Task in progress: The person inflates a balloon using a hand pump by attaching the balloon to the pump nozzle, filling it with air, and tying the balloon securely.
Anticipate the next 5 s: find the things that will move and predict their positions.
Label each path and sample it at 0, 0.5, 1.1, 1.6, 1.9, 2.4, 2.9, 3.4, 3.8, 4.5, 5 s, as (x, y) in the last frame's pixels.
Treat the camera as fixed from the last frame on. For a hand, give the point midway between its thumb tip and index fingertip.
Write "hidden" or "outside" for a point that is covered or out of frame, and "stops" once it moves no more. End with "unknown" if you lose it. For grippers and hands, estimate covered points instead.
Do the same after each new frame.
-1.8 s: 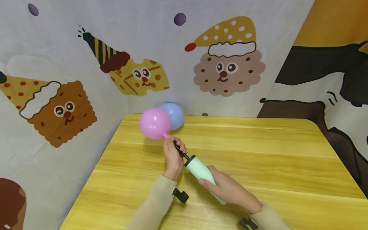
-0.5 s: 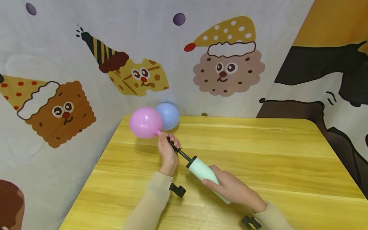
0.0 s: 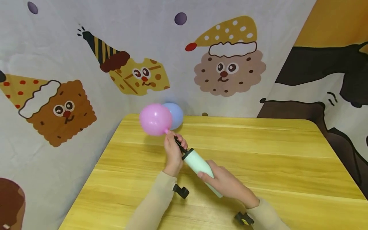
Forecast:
pink balloon: (156, 119) (134, 116) (150, 121) (153, 124) (132, 118) (152, 122) (153, 124) (137, 123) (148, 124) (127, 122) (143, 126)
mint green hand pump: (197, 165) (206, 175) (197, 169) (196, 169) (208, 174) (203, 170) (197, 165) (203, 175) (198, 170) (203, 174) (199, 174)
left hand: (174, 134) (153, 126) (169, 135) (168, 137) (154, 128) (170, 134) (169, 135) (156, 133) (167, 137) (149, 132) (163, 138)
right hand: (201, 170) (210, 180) (201, 175) (200, 175) (212, 179) (206, 175) (202, 172) (208, 179) (201, 175) (209, 179) (203, 179)

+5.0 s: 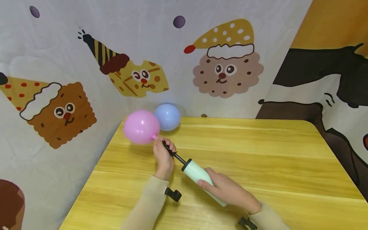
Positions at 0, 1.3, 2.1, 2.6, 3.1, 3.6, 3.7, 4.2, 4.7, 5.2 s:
pink balloon: (142, 127) (136, 119) (148, 130) (133, 123) (150, 128) (135, 122) (131, 124) (146, 127) (149, 130) (138, 130)
left hand: (162, 139) (154, 132) (165, 140) (153, 135) (171, 143) (157, 137) (154, 136) (167, 141) (169, 142) (154, 137)
right hand: (201, 179) (205, 178) (199, 175) (208, 180) (198, 175) (205, 177) (208, 179) (204, 179) (200, 174) (208, 182)

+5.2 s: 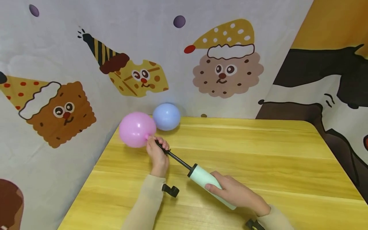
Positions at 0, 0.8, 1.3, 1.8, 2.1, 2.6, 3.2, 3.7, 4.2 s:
pink balloon: (137, 130) (148, 130) (131, 129) (145, 130) (147, 131) (128, 129) (145, 131) (147, 130) (148, 136)
mint green hand pump: (204, 178) (193, 171) (203, 178) (196, 172) (194, 171) (201, 177) (195, 173) stops
left hand: (154, 137) (168, 143) (152, 138) (166, 143) (168, 144) (151, 138) (166, 144) stops
right hand: (208, 182) (197, 176) (207, 182) (199, 176) (197, 175) (207, 180) (198, 177) stops

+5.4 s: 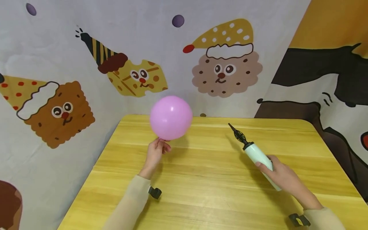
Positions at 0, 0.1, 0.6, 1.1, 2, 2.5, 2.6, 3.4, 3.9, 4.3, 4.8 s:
pink balloon: (171, 118) (173, 119) (182, 121) (188, 124) (201, 128) (201, 129) (198, 130) (205, 127) (218, 122) (218, 124) (210, 122)
mint green hand pump: (259, 158) (264, 156) (276, 155) (278, 155) (280, 158) stops
left hand: (167, 140) (168, 142) (176, 147) (181, 149) (194, 152) (203, 157) (204, 158) (210, 159) (209, 161) (210, 164) (211, 163)
right hand: (265, 160) (270, 160) (282, 159) (284, 159) (228, 159) (204, 152) (202, 153) (203, 150) (212, 140) (217, 137) (212, 138)

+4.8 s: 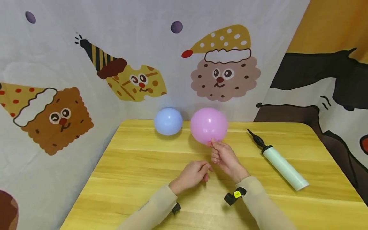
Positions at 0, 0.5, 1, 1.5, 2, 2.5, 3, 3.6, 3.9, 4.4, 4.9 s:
pink balloon: (209, 127) (203, 135) (191, 140) (178, 148) (178, 152) (176, 150) (179, 152) (172, 145) (172, 151) (182, 163) (170, 155)
left hand: (211, 168) (202, 154) (211, 156) (198, 157) (204, 161) (204, 154) (210, 166) (197, 152) (198, 155) (206, 156) (196, 144)
right hand: (211, 143) (209, 157) (205, 164) (206, 166) (209, 167) (212, 163) (212, 163) (226, 161) (227, 158) (218, 141) (228, 140)

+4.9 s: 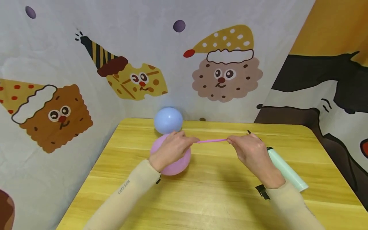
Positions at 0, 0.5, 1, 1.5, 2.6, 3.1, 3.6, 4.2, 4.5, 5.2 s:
pink balloon: (170, 155) (204, 179) (203, 197) (214, 179) (212, 184) (211, 190) (207, 187) (207, 193) (209, 169) (201, 172)
left hand: (197, 144) (217, 156) (221, 156) (208, 134) (217, 147) (223, 158) (217, 153) (218, 152) (205, 135) (206, 142)
right hand: (229, 142) (226, 132) (227, 126) (218, 141) (225, 140) (226, 116) (224, 122) (225, 131) (216, 143) (210, 153)

